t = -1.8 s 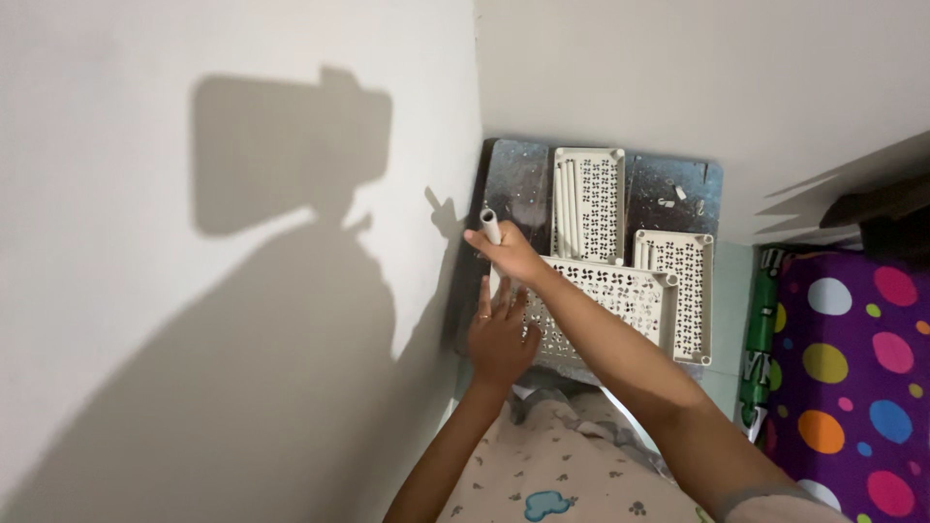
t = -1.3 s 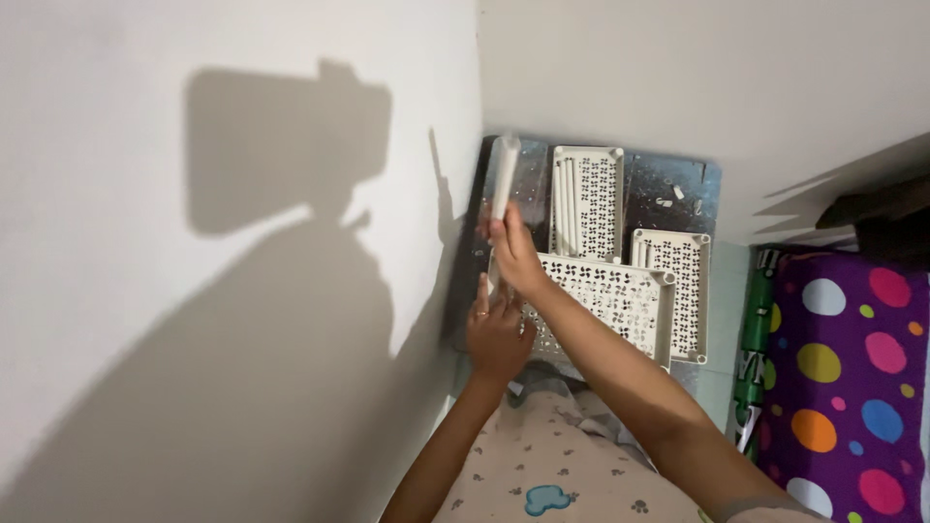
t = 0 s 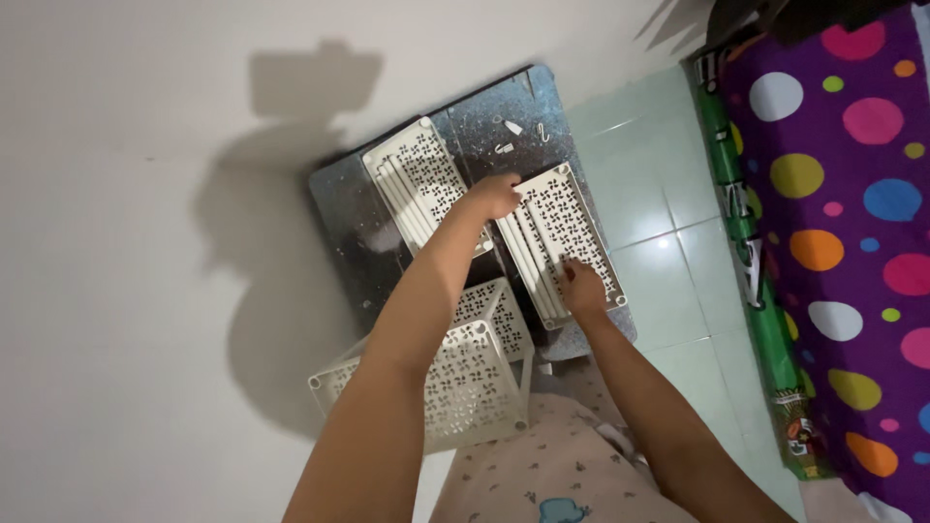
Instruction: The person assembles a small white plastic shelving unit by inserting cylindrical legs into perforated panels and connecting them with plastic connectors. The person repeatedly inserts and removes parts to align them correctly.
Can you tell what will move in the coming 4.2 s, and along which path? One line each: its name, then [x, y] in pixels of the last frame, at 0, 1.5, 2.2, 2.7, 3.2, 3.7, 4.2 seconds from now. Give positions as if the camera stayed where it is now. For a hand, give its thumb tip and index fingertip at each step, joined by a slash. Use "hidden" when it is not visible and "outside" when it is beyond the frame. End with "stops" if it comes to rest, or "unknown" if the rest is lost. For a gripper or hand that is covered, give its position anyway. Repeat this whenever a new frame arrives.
white perforated tray holding tubes: [561, 243] [561, 243] [549, 265] [556, 249] [431, 248] [408, 231] [416, 222]
left hand: [519, 196]/[517, 179] [415, 249]/[411, 243] [414, 252]/[415, 243] [401, 243]/[380, 235] [389, 228]/[388, 219] [372, 234]/[379, 229] [383, 224]/[389, 222]
right hand: [561, 275]/[564, 266] [520, 225]/[524, 213] [607, 261]/[610, 258] [628, 236]/[629, 230] [498, 226]/[496, 221] [454, 214]/[458, 209] [452, 209]/[456, 206]

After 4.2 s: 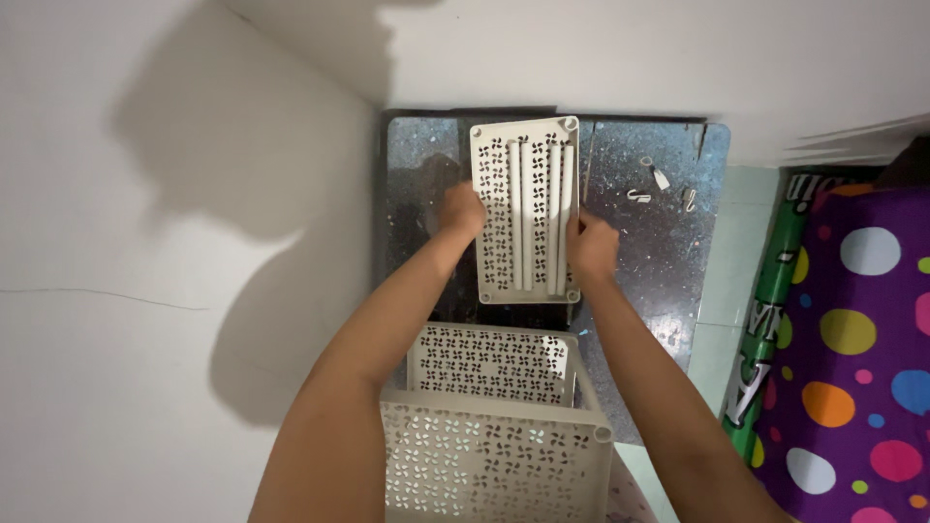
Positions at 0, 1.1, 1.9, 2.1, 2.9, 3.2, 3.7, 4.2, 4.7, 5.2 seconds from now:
white perforated tray holding tubes: [526, 212] [664, 302] [663, 323] [666, 315] [639, 310] stops
white perforated shelf tray: [487, 465] [487, 465] [487, 465] [487, 465] [485, 400] [486, 348] [503, 261] [504, 254] [484, 263] [470, 265]
white perforated base tray with legs: [491, 366] [491, 366] [491, 366] [491, 366] hidden hidden hidden hidden hidden [503, 319]
left hand: [474, 196]/[478, 196] [600, 268]/[589, 281] [605, 313]/[603, 307] [617, 297]/[607, 297] [389, 448]/[349, 449] [434, 390]/[419, 363] [444, 246]/[447, 225] [449, 352]/[449, 321] [446, 366]/[437, 345] [438, 365]/[425, 345]
right hand: [573, 214]/[574, 212] [741, 319]/[742, 307] [727, 334]/[728, 324] [725, 327]/[727, 320] [570, 394]/[569, 363] [579, 373]/[581, 355] [569, 354]/[574, 340] [565, 330]/[562, 326] [536, 364]/[537, 340] [532, 377]/[534, 358]

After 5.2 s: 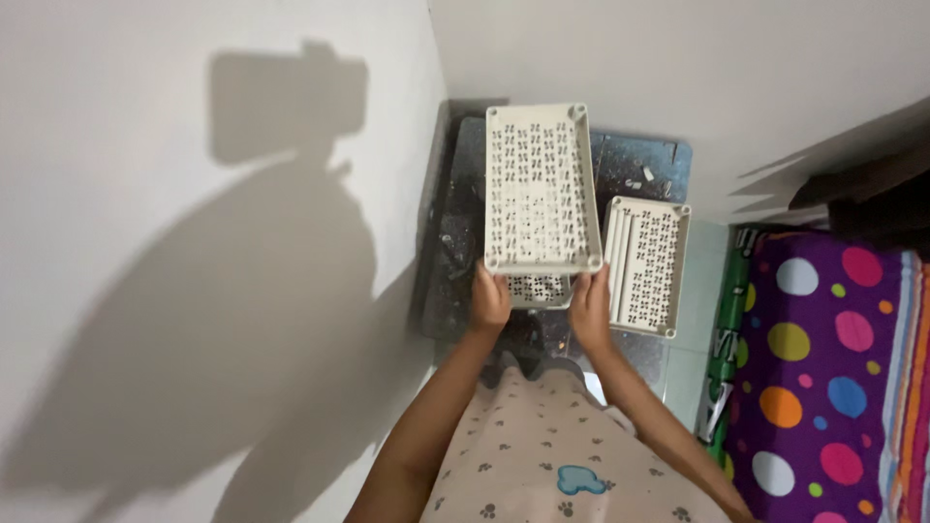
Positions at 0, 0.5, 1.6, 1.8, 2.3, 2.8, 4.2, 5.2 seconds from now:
white perforated shelf tray: [542, 189] [561, 185] [567, 175] [559, 183] [561, 195] [572, 222] [514, 218] [529, 238]
white perforated base tray with legs: [539, 288] [546, 306] [538, 290] [531, 294] [543, 290] hidden hidden hidden
white plastic tube leg: hidden [592, 319] [593, 299] [588, 294] hidden hidden hidden hidden
left hand: [501, 275]/[492, 257] [513, 230]/[511, 230] [509, 227]/[509, 226] [507, 239]/[507, 236] [495, 265]/[507, 282] [512, 241]/[501, 234] [617, 149]/[615, 146] [494, 162]/[494, 139]
right hand: [585, 272]/[585, 264] [612, 235]/[610, 237] [605, 236]/[607, 231] [630, 228]/[594, 240] [614, 257]/[596, 269] [643, 262]/[639, 252] [565, 188]/[575, 165] [588, 154]/[585, 161]

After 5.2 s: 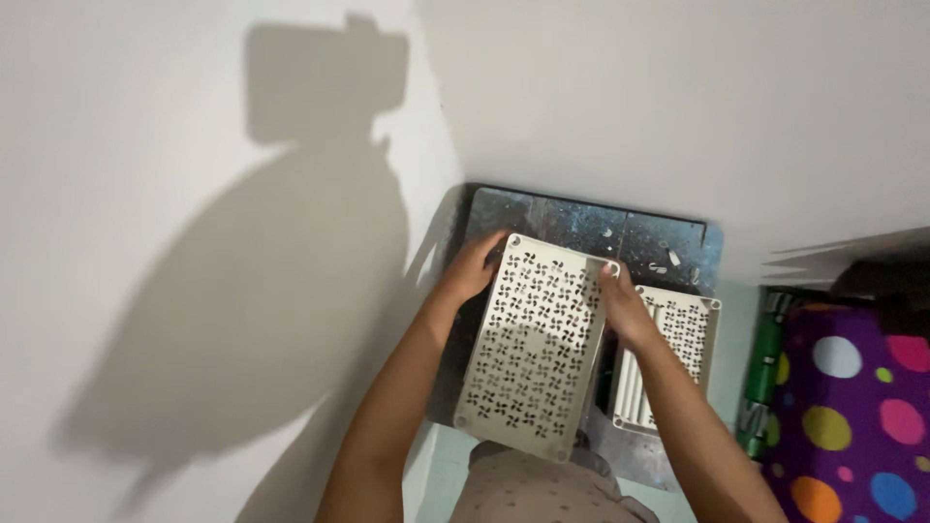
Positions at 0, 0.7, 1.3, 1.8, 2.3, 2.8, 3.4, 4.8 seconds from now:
white perforated shelf tray: [538, 346] [532, 357] [528, 362] [545, 379] [555, 364] [552, 356] [534, 378] [768, 409]
left hand: [506, 257]/[507, 232] [503, 259]/[511, 250] [511, 261]/[509, 247] [473, 347]/[484, 338] [508, 350]/[509, 331] [502, 339]/[504, 325] [503, 357]/[501, 345] [713, 422]/[694, 383]
right hand: [607, 267]/[600, 265] [478, 247]/[503, 248] [475, 244]/[492, 247] [637, 307]/[636, 304] [631, 290]/[622, 274] [610, 311]/[627, 283] [594, 283]/[596, 272] outside/[860, 495]

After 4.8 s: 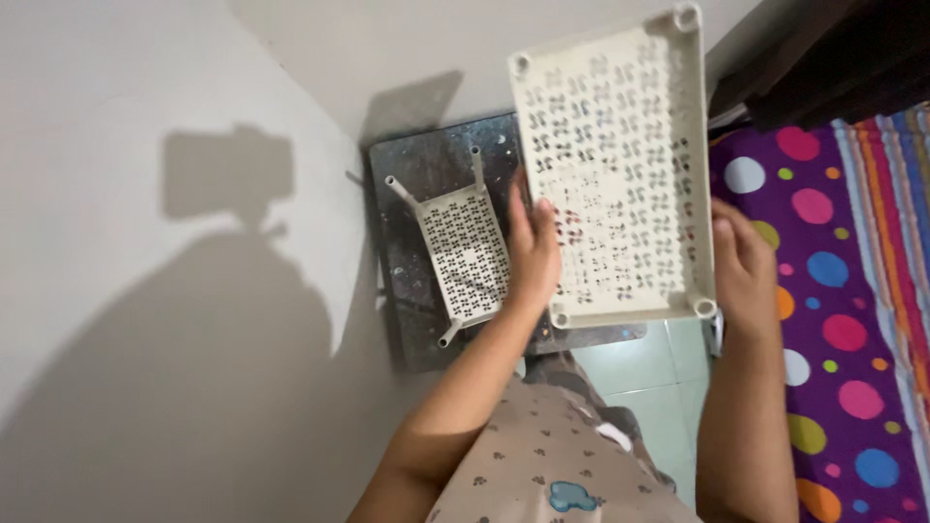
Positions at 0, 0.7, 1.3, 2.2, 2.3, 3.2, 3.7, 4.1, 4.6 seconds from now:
white perforated shelf tray: [615, 174] [647, 233] [641, 236] [604, 211] stops
white perforated base tray with legs: [466, 257] [466, 257] [466, 257] [466, 257] [466, 257] [445, 207] [448, 226] [454, 233] [459, 237]
white plastic tube leg: hidden [555, 317] [555, 317] [555, 317] [555, 317] [486, 164] [482, 179] [481, 178] [557, 172]
white plastic tube leg: [450, 333] [450, 333] [450, 333] [450, 333] [450, 333] [370, 171] [375, 189] [379, 198] [379, 210]
left hand: [543, 204]/[534, 181] [608, 258]/[596, 223] [608, 258]/[593, 225] [577, 367]/[571, 355] [513, 365]/[473, 348] [482, 282]/[427, 248] [486, 277]/[462, 259] [492, 282]/[472, 269] [498, 288]/[472, 279]
right hand: [719, 224]/[700, 208] [714, 244]/[711, 228] [705, 245]/[703, 233] [661, 279]/[671, 237] [601, 320]/[593, 275] [475, 195]/[471, 199] [476, 208]/[466, 223] [493, 172]/[489, 223] [552, 191]/[541, 197]

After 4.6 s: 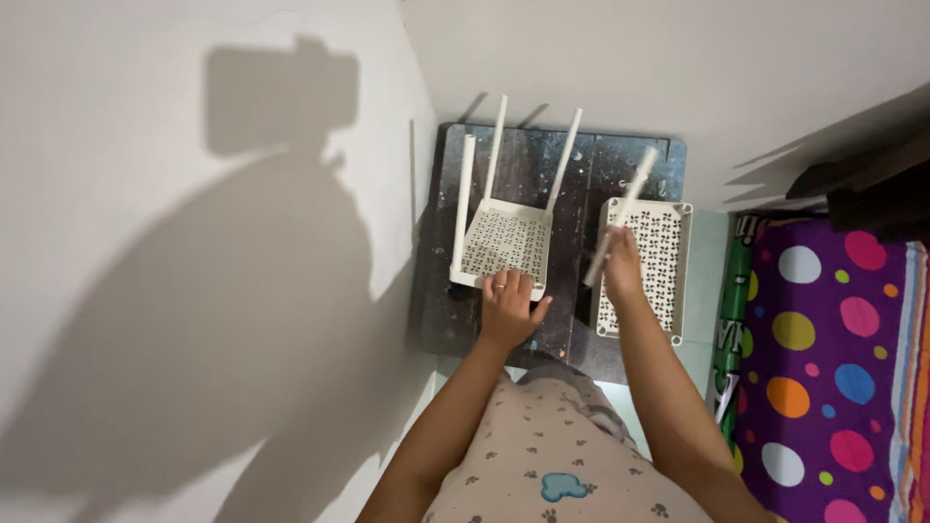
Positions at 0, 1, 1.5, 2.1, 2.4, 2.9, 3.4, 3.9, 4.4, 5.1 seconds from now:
white perforated base tray with legs: [504, 248] [511, 244] [513, 243] [525, 237] [528, 239] [527, 241] [528, 243] [536, 244] [527, 253] [528, 268]
white plastic tube leg: [620, 216] [614, 263] hidden hidden hidden hidden hidden hidden hidden hidden
white plastic tube leg: [464, 202] [463, 219] [469, 199] [486, 181] [473, 203] [474, 193] [475, 196] [487, 194] [557, 152] [635, 266]
left hand: [550, 299]/[529, 285] [545, 302]/[539, 291] [542, 301]/[534, 276] [492, 251]/[474, 219] [490, 266]/[489, 260] [491, 268]/[482, 251] [501, 263]/[483, 235] [500, 265]/[492, 249] [496, 281]/[494, 285] [497, 299]/[492, 296]
right hand: [614, 231]/[602, 234] [614, 248]/[624, 251] [460, 223]/[464, 230] [495, 194]/[476, 215] [487, 187]/[475, 226] [485, 190]/[471, 225] [466, 210]/[470, 218] [477, 210]/[482, 209] [558, 155]/[544, 160] [634, 261]/[643, 261]

